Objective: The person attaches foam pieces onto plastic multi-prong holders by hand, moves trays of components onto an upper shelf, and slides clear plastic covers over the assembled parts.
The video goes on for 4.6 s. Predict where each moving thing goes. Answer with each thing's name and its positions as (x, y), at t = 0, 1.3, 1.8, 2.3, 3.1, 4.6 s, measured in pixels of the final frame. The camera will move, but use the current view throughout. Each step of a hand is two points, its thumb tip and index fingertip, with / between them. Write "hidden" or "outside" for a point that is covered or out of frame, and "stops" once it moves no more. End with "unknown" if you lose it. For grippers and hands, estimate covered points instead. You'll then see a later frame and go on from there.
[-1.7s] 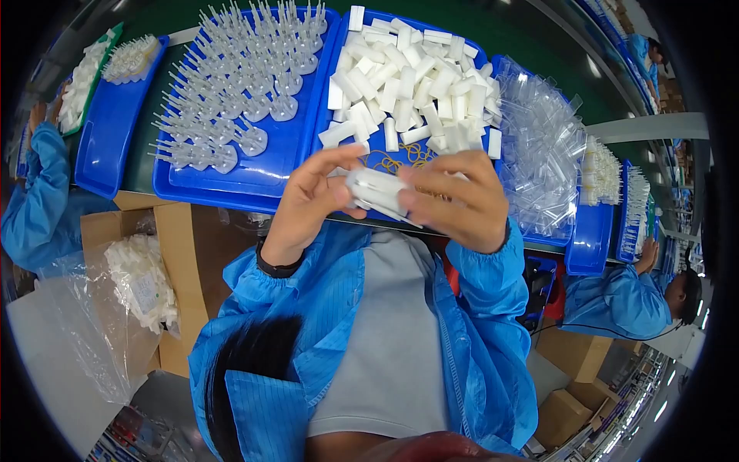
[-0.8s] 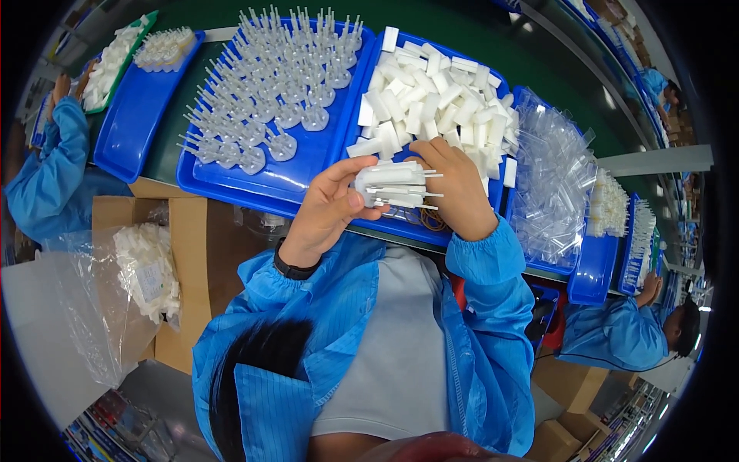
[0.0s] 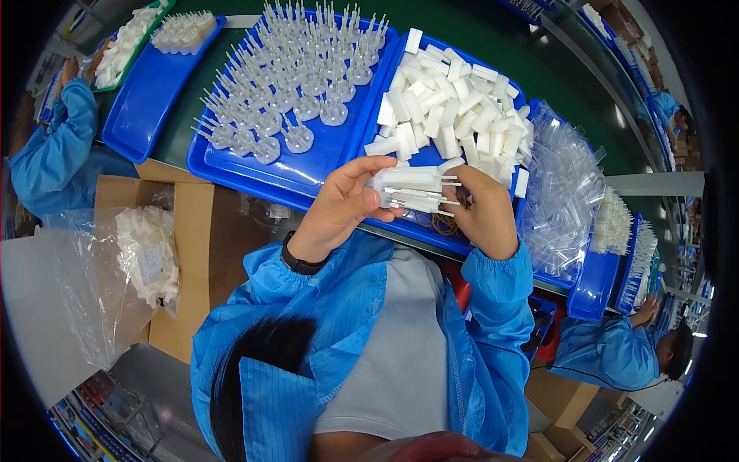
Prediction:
right hand: (451, 192)/(454, 182) (441, 214)/(433, 201) (444, 208)/(445, 198) (461, 214)/(458, 194) (454, 205)/(451, 193) (489, 214)/(494, 198)

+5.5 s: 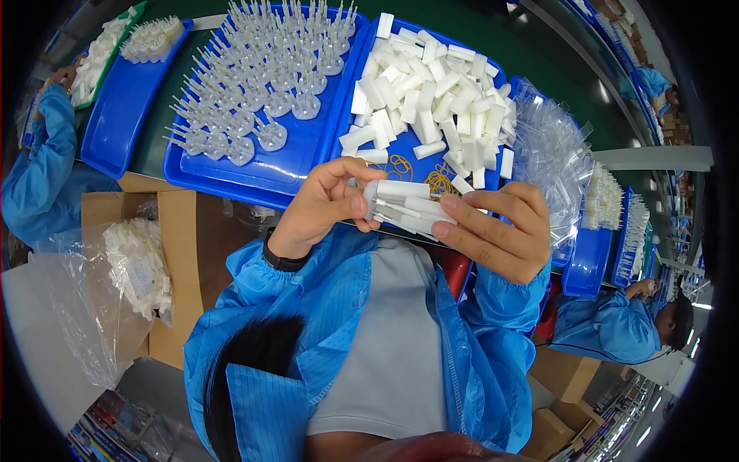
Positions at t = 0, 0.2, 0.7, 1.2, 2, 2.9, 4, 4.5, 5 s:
plastic multi-prong holder with foam pieces: (398, 204) (395, 210) (390, 195) (386, 198) (383, 183) (384, 185) (384, 184) (395, 196) (397, 206)
white foam piece: (427, 210) (401, 201) hidden hidden hidden hidden hidden hidden hidden
white foam piece: hidden hidden hidden hidden (454, 158) (458, 164) (450, 199) (434, 198) (408, 197)
left hand: (367, 201)/(381, 176) (374, 206)/(388, 182) (359, 199)/(375, 165) (353, 190)/(372, 166) (341, 175)/(365, 151) (347, 183)/(366, 154) (344, 177)/(368, 157) (368, 190)/(379, 167) (380, 200)/(391, 181)
right hand: (457, 233)/(445, 219) (435, 224)/(419, 212) (445, 163)/(437, 138) (431, 169)/(428, 165) (458, 169)/(458, 154) (467, 175)/(464, 148) (466, 215)/(467, 199) (461, 223)/(456, 202) (446, 226)/(433, 205)

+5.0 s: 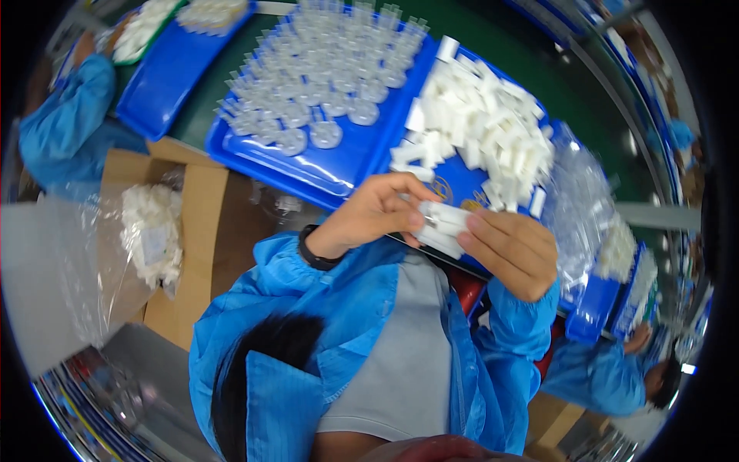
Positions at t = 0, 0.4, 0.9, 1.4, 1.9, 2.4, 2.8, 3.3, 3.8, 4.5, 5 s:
plastic multi-prong holder with foam pieces: (440, 226) (439, 230) (443, 234) (448, 207) (471, 210) (461, 206) (451, 211) (448, 212) (447, 210) (445, 213) (433, 220)
plastic multi-prong holder: (291, 141) (291, 141) (291, 141) (291, 141) (291, 141) (312, 144) (329, 143) (325, 128) stops
left hand: (425, 217)/(435, 201) (425, 212)/(438, 203) (428, 214)/(442, 204) (422, 211)/(432, 183) (302, 171)/(291, 159) (311, 162)/(294, 152) (328, 163)/(320, 137) (330, 152)/(323, 145) (349, 162)/(344, 142) (354, 169)/(350, 157) (427, 244)/(452, 195)
right hand: (482, 252)/(476, 231) (487, 247)/(473, 229) (474, 251)/(458, 238) (499, 278)/(530, 166) (454, 228)/(511, 170) (448, 225)/(492, 166) (442, 229)/(481, 171) (441, 229)/(477, 172) (441, 227)/(475, 170) (437, 232)/(467, 174) (429, 243)/(445, 196)

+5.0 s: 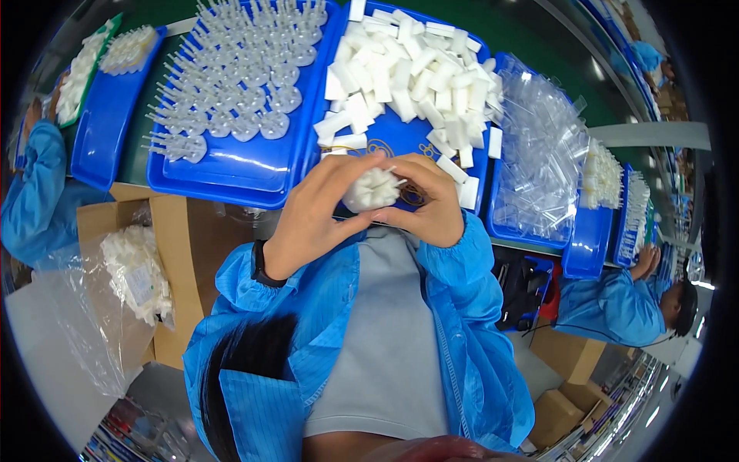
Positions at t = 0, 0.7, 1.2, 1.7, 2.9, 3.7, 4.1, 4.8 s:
plastic multi-prong holder with foam pieces: (372, 189) (264, 164) stops
plastic multi-prong holder: (192, 148) (192, 148) (192, 148) (192, 148) (312, 239) hidden hidden hidden
white foam piece: hidden hidden hidden hidden hidden (431, 140) (422, 144) (430, 226)
left hand: (376, 216)/(383, 157) (282, 181)/(262, 139) (288, 193)/(266, 143) (204, 164)/(181, 162) (273, 250)/(282, 198) (379, 216)/(393, 204) (377, 268)/(395, 261) (380, 216)/(382, 200)
right hand: (377, 214)/(380, 160) (405, 193)/(401, 178) (405, 193)/(400, 180) (402, 193)/(397, 179) (470, 148)/(473, 119) (438, 147)/(443, 132) (430, 148)/(434, 135) (428, 236)/(436, 238)

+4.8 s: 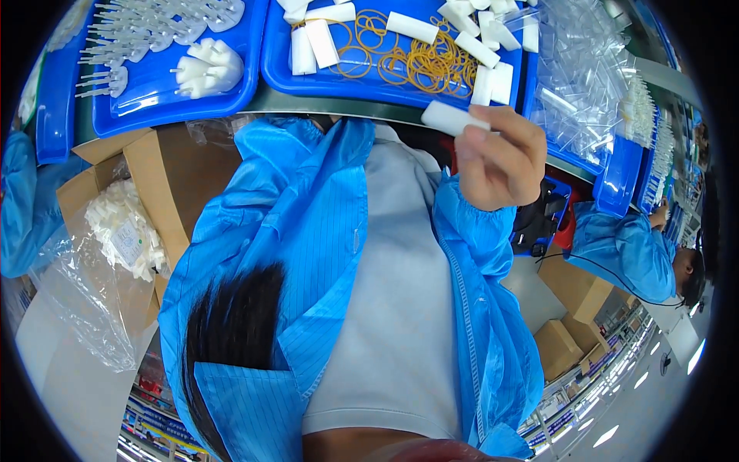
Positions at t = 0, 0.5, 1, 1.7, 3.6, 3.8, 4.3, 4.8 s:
plastic multi-prong holder: hidden hidden (372, 171) (401, 70) (410, 105) (412, 101) (403, 94) (400, 98)
blue tray of assembled parts: (625, 150) (625, 150) (625, 150) (625, 150) (625, 150) (625, 150) (625, 150) (623, 168)
white foam piece: (454, 119) (464, 129) (485, 118) (471, 57) (416, 91) (408, 92) (392, 84) (394, 87)
left hand: (381, 118)/(382, 100) (379, 112)/(381, 87) (347, 209)/(369, 127) (371, 92)/(379, 35) (361, 139)/(373, 77) (359, 135)/(364, 84) (350, 121)/(351, 69) (352, 121)/(355, 69)
right hand: (450, 135)/(466, 136) (468, 134)/(484, 125) (504, 130)/(527, 105) (476, 76)/(503, 36) (482, 55)/(483, 22) (460, 48)/(454, 16) (616, 220)/(620, 238) (602, 224)/(605, 215)

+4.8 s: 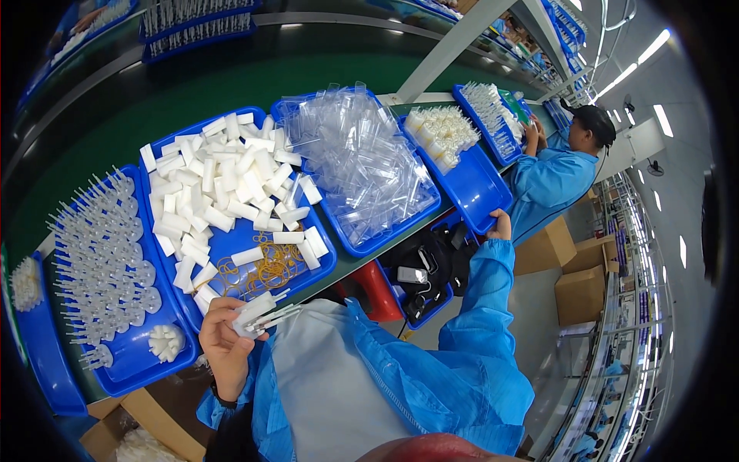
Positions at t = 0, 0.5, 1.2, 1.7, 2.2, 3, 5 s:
plastic multi-prong holder: (259, 316) (260, 315) (262, 317) (254, 323) (240, 335) (240, 346) (221, 328)
blue tray of assembled parts: (461, 169) (481, 158) (415, 84) (360, 25) (404, 22) (337, 40) (347, 38)
white foam piece: (256, 307) (256, 307) (259, 308) (248, 315) (236, 325) hidden hidden
left hand: (249, 339)/(235, 309) (250, 337)/(235, 309) (253, 339)/(238, 311) (241, 345)/(228, 315) (218, 346)/(227, 318) (222, 342)/(224, 316) (208, 334)/(203, 288)
right hand: (491, 212)/(488, 203) (513, 210)/(512, 197) (496, 137)/(481, 119) (356, 16)/(357, 19) (402, 43)/(399, 37) (306, 36)/(303, 46) (435, 136)/(429, 129)

